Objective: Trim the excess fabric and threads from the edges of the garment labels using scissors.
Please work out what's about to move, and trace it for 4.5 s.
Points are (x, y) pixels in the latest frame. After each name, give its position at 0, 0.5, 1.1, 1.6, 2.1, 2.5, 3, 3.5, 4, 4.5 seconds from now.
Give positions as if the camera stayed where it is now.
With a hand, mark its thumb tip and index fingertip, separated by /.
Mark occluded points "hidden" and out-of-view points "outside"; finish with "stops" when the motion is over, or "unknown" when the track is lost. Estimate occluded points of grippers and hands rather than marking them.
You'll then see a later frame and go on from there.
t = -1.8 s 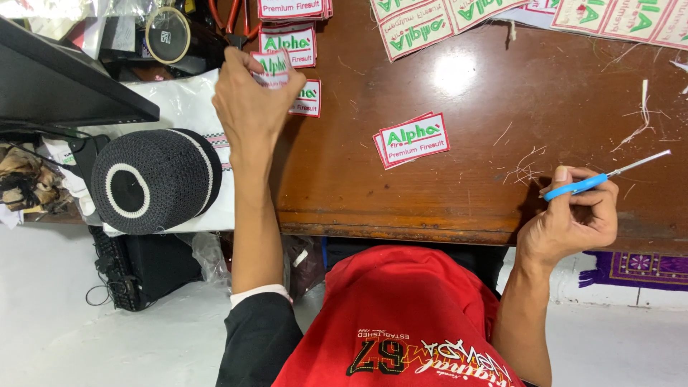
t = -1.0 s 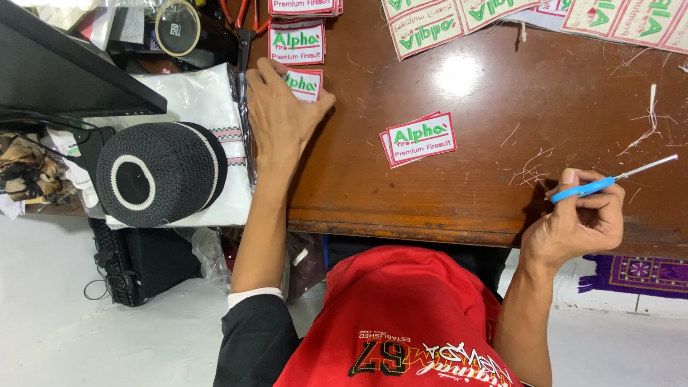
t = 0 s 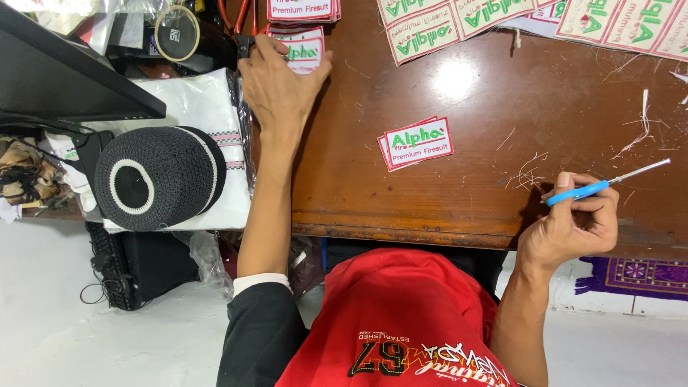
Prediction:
stack of Alpha labels: (297, 51) (296, 49) (306, 67) (307, 73) (306, 73) (305, 74) (310, 53) (308, 47) (319, 49) (319, 49)
left hand: (328, 54)/(279, 54) (330, 51)/(281, 47) (339, 71)/(284, 55) (318, 98)/(321, 44) (314, 91)/(299, 40) (302, 105)/(304, 69) (301, 75)/(309, 59) (296, 76)/(304, 50) (425, 161)/(410, 123) (428, 158)/(412, 127)
right hand: (565, 173)/(566, 214) (564, 172)/(562, 210) (563, 175)/(563, 213) (565, 176)/(565, 214) (564, 174)/(563, 212) (565, 176)/(564, 216) (563, 176)/(564, 214) (561, 177)/(562, 217) (553, 180)/(572, 191) (546, 175)/(564, 188)

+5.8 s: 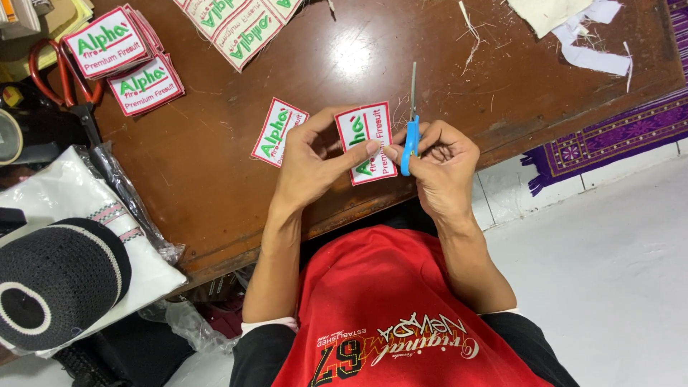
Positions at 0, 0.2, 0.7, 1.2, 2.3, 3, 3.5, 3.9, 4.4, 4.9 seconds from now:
blue-handled scissors: (413, 125) (401, 130) (395, 136) (398, 137) (402, 138) (405, 137) (422, 121) (479, 103) (447, 160) (449, 128)
Alpha garment label: (367, 144) (359, 154) (356, 166) (361, 167) (364, 169) (367, 169) (375, 142) (426, 102) (394, 149) (390, 153)
left hand: (379, 149)/(367, 114) (380, 135)/(371, 112) (370, 137)/(365, 121) (373, 155)/(368, 121) (350, 137)/(347, 138) (321, 119)/(333, 130) (360, 151)/(358, 135) (390, 166)/(393, 168) (331, 121)/(392, 158) (384, 147)/(384, 130)
right hand: (384, 148)/(416, 155) (375, 157)/(408, 160) (375, 165)/(406, 164) (379, 170)/(415, 165) (381, 169)/(413, 167) (382, 165)/(412, 165) (390, 146)/(422, 153) (437, 117)/(459, 138) (407, 157)/(442, 182) (409, 145)/(441, 160)

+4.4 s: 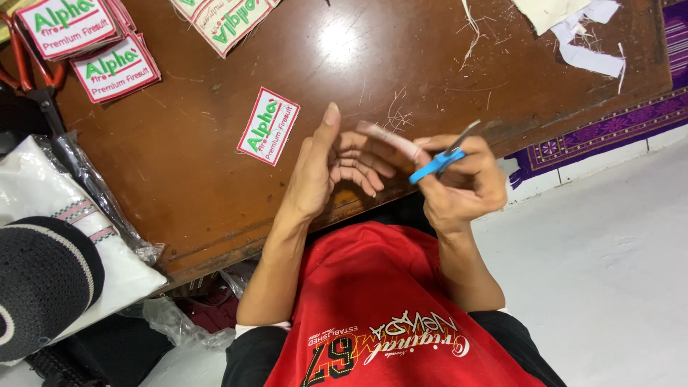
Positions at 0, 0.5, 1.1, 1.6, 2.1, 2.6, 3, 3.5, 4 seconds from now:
blue-handled scissors: (448, 154) (451, 121) (418, 129) (435, 125) (433, 125) (411, 162) (402, 163) (401, 163) (436, 146)
Alpha garment label: (391, 141) (387, 145) (379, 159) (390, 154) (382, 151) (350, 144) (345, 146) (344, 145) (348, 142)
left hand: (329, 110)/(390, 151) (383, 139)/(383, 121) (369, 118)/(371, 117) (377, 114)/(368, 87) (392, 142)/(372, 93) (362, 131)/(362, 85) (358, 140)/(366, 97) (355, 139)/(372, 98) (357, 131)/(369, 92)
right hand: (407, 149)/(442, 176) (409, 137)/(441, 153) (392, 154)/(426, 161) (402, 148)/(438, 158) (397, 146)/(429, 157) (394, 190)/(421, 180) (389, 191)/(418, 182) (386, 190)/(419, 181) (408, 180)/(434, 173)

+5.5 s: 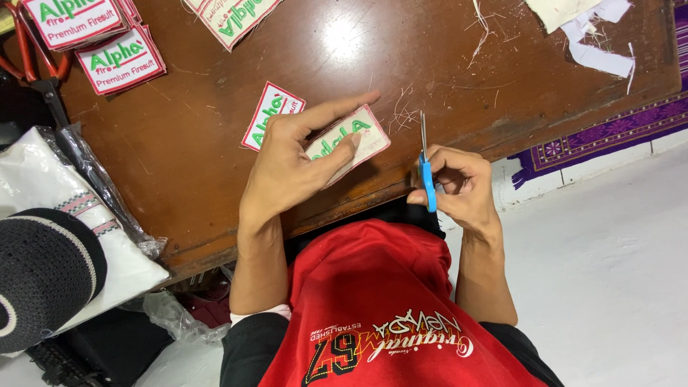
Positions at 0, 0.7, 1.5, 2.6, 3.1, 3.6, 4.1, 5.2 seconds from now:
blue-handled scissors: (425, 162) (433, 148) (420, 147) (445, 124) (444, 121) (429, 122) (429, 129) (433, 122)
Alpha garment label: (346, 145) (354, 115) (363, 112) (370, 148) (373, 143) (223, 86) (119, 72) (119, 72)
Alpha garment label: (273, 118) (273, 118) (273, 118) (273, 118) (273, 118) (273, 118) (273, 118) (390, 126)
left hand: (350, 143)/(374, 102) (342, 106)/(348, 85) (335, 107)/(347, 86) (340, 133)/(345, 152) (334, 155)/(341, 129) (198, 113)/(191, 95) (75, 92)/(52, 87) (371, 127)/(375, 102)
right hand: (406, 201)/(427, 188) (403, 179)/(415, 176) (397, 176)/(405, 183) (410, 147)/(429, 159) (404, 141)/(429, 157) (399, 137)/(414, 158) (398, 144)/(417, 164) (400, 140)/(429, 162)

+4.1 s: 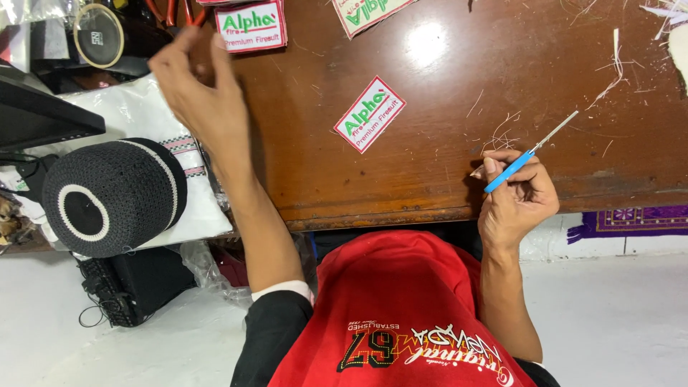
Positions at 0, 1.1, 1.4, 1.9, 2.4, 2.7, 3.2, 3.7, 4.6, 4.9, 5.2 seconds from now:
blue-handled scissors: (529, 154) (538, 147) (536, 145) (539, 118) (556, 121) (550, 119) (560, 132) (542, 133) (500, 184) (495, 179) (495, 179)
Alpha garment label: (369, 114) (488, 140) (490, 135) (489, 105) (502, 106) (491, 108) (483, 88) (496, 111) (487, 87) stops
left hand: (216, 37)/(198, 28) (475, 136)/(487, 112) (479, 147)/(494, 120) (490, 108)/(494, 103) (497, 112)/(495, 107) (488, 114)/(474, 75) (439, 111)/(504, 97) (480, 103)/(488, 42) (504, 125)/(498, 95) (505, 128)/(499, 99) (506, 131)/(500, 100)
right hand: (490, 160)/(503, 185) (496, 157)/(520, 186) (495, 156)/(519, 186) (493, 130)/(519, 163) (510, 130)/(533, 166) (503, 130)/(529, 164) (517, 150)/(517, 163) (500, 148)/(529, 174) (469, 214)/(474, 197) (464, 210)/(479, 205) (464, 208)/(483, 207)

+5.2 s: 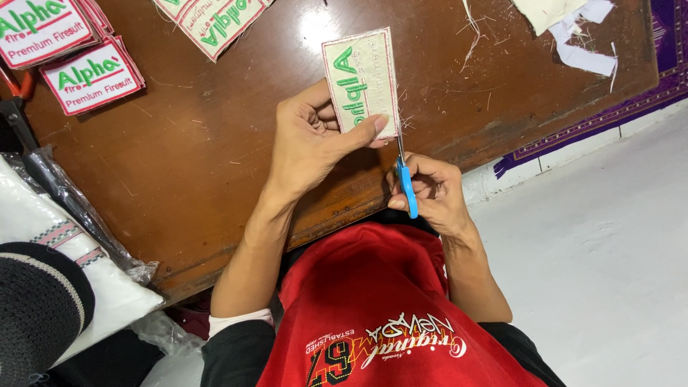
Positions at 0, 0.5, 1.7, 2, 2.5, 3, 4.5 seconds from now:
Alpha garment label: (361, 86) (362, 87) (362, 90) (361, 89) (364, 95) (362, 94) (365, 101)
left hand: (388, 123)/(373, 94) (386, 126)/(378, 100) (385, 132)/(379, 101) (384, 130)/(379, 98) (387, 134)/(380, 106) (387, 133)/(378, 103) (391, 139)/(382, 117)

